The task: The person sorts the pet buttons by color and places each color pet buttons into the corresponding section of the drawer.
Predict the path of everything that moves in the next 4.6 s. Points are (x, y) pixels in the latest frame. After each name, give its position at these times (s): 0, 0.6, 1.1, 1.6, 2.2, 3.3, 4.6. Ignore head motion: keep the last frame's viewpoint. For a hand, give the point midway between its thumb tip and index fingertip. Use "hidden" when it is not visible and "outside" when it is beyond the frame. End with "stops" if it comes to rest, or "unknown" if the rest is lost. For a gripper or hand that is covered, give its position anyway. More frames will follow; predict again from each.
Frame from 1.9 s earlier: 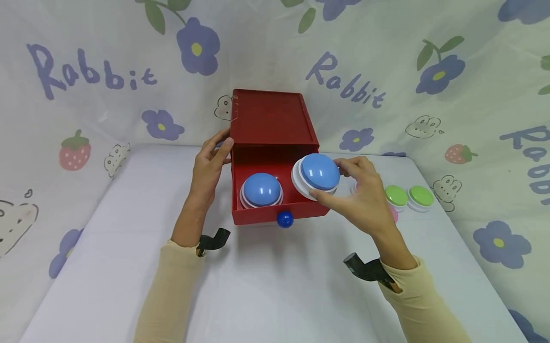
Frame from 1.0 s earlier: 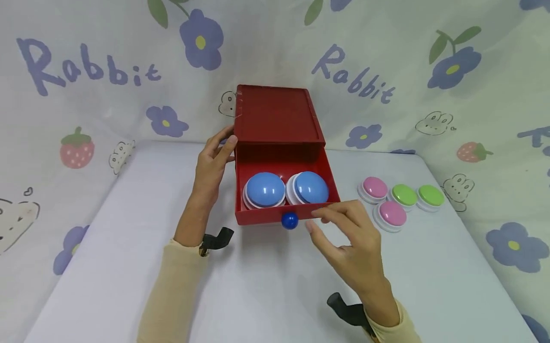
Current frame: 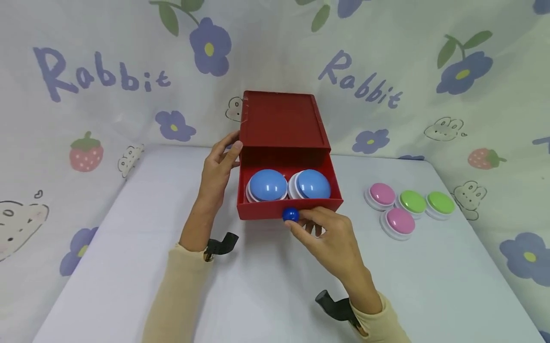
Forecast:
red drawer with blue knob: (288, 189) (287, 183) (286, 182) (287, 182) (289, 177) (285, 162) (285, 158)
right hand: (281, 226) (280, 215) (280, 213) (280, 212) (282, 202) (278, 173) (270, 189)

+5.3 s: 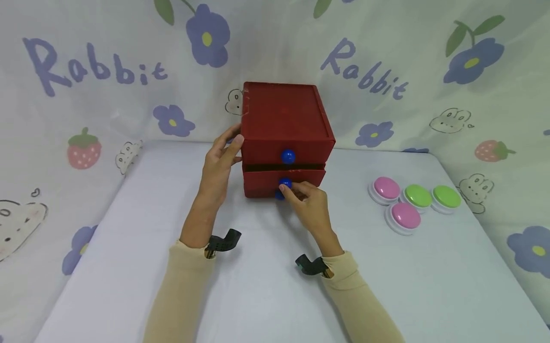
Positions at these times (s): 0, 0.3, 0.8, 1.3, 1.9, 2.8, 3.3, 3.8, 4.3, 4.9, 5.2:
red drawer with blue knob: (284, 178) (285, 181) (285, 184) (286, 190) (287, 197) (287, 202) stops
pink pet button: (404, 217) (404, 217) (404, 217) (404, 217) (404, 217) (404, 217) (404, 217) (405, 216) (405, 216) (395, 212) (386, 205)
right hand: (273, 189) (274, 197) (275, 203) (276, 212) (278, 227) (279, 238) (332, 229) (399, 215) (401, 220) (391, 215) (381, 210)

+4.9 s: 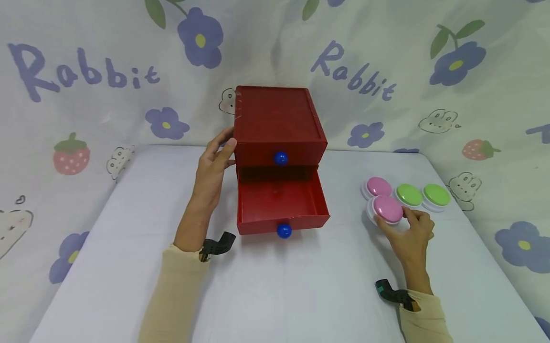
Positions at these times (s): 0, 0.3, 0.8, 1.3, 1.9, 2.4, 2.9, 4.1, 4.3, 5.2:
pink pet button: (386, 210) (377, 203) (356, 190) (332, 191) (286, 192) (272, 191) (260, 206) stops
right hand: (382, 214) (373, 208) (352, 193) (328, 196) (281, 196) (265, 195) (268, 195) (367, 186) (372, 188) (372, 194)

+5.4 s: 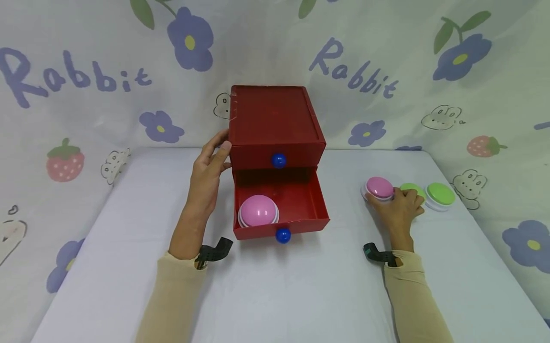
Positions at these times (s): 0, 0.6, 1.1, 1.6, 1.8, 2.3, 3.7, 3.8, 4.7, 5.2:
pink pet button: (378, 190) (372, 183) (364, 177) (349, 179) (344, 180) (324, 185) (299, 194) stops
right hand: (373, 194) (367, 187) (359, 181) (347, 182) (341, 184) (323, 191) (311, 189) (310, 190) (282, 246) (276, 241)

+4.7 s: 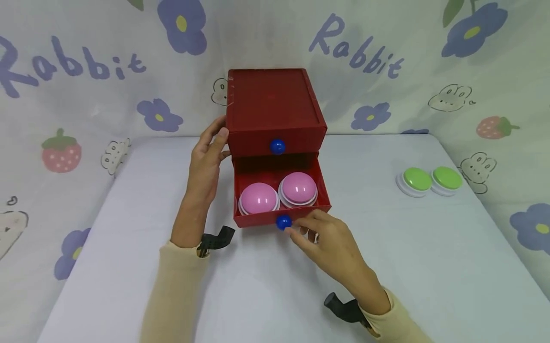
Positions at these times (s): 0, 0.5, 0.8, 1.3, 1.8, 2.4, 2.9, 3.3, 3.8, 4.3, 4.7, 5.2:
red drawer with blue knob: (280, 193) (280, 193) (280, 192) (279, 188) (279, 187) (278, 187) (277, 183) (276, 180) (275, 174) (275, 171) (274, 167) (273, 166)
right hand: (281, 235) (275, 229) (275, 226) (275, 218) (275, 217) (274, 216) (273, 205) (272, 200) (270, 189) (270, 182) stops

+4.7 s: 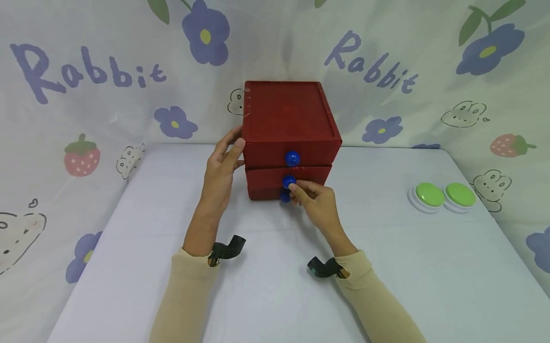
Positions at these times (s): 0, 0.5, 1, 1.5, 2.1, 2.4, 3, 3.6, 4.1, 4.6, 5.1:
red drawer with blue knob: (282, 193) (282, 193) (283, 193) (285, 198) (286, 210) (287, 213) (287, 220) (288, 225) stops
right hand: (281, 186) (281, 188) (276, 202) (275, 212) (278, 235) (278, 243) (279, 257) (280, 266) (302, 272) (410, 217) (424, 202)

